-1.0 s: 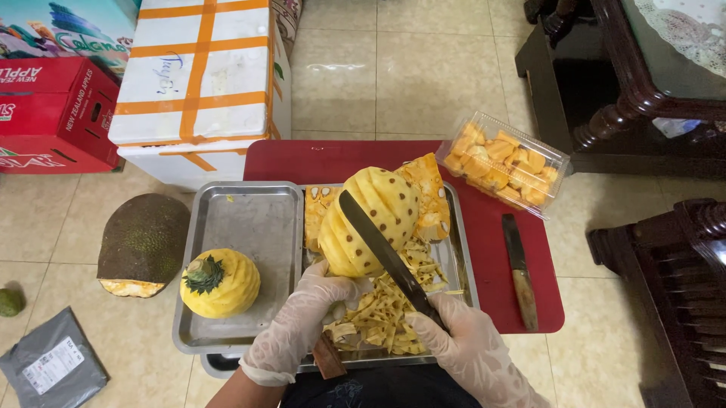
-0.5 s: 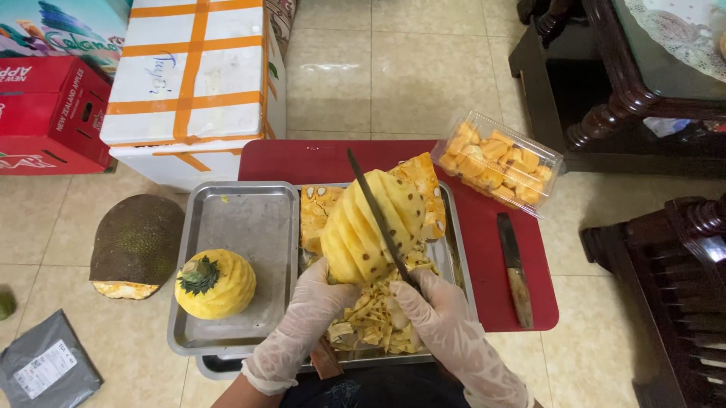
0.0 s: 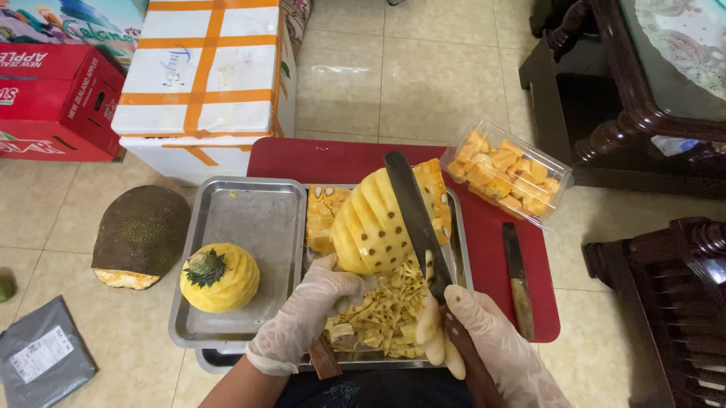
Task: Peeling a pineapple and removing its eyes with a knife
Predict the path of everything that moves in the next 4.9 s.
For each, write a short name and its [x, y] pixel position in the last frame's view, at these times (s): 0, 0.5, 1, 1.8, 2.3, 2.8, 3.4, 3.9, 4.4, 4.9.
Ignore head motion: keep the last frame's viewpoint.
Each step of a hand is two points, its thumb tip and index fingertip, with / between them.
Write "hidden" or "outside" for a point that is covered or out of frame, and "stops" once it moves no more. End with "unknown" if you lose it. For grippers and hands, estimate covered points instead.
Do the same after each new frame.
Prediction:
peeled pineapple with brown eyes: [378, 223] [381, 230] [380, 234] [371, 214] [375, 216] [373, 212] [384, 219] [385, 222] [395, 234] [375, 209]
long dark-bladed knife with brown handle: [437, 275] [430, 277] [424, 268] [398, 271] [395, 272] [396, 262] [424, 275] [419, 271] [435, 250] [396, 278]
left hand: [361, 291]/[368, 275] [357, 302]/[367, 277] [368, 298]/[362, 282] [361, 281]/[364, 271] [360, 287]/[368, 280] [369, 273]/[365, 264] [379, 286]/[374, 274] [376, 292]/[371, 280] [389, 293]/[381, 269] [363, 276]/[362, 268]
right hand: [454, 285]/[417, 335] [446, 288]/[415, 337] [432, 272]/[406, 323] [407, 311]/[407, 314] [404, 311]/[405, 307] [398, 289]/[397, 298] [439, 287]/[407, 337] [429, 282]/[402, 331] [445, 259]/[411, 302] [404, 311]/[401, 300]

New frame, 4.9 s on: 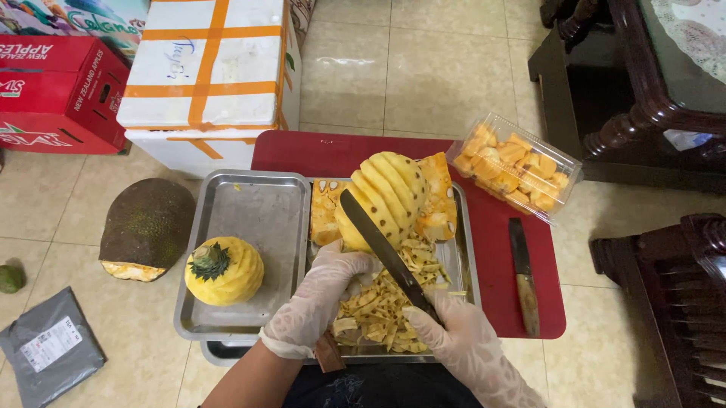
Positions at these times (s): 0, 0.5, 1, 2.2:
long dark-bladed knife with brown handle: [402, 274] [406, 274] [401, 268] [420, 276]
left hand: [368, 271]/[367, 263] [383, 268]/[375, 261] [374, 268]/[370, 259] [378, 272]/[371, 265]
right hand: [409, 308]/[406, 296] [413, 309]/[411, 303] [406, 303]/[407, 303] [430, 285]/[404, 332]

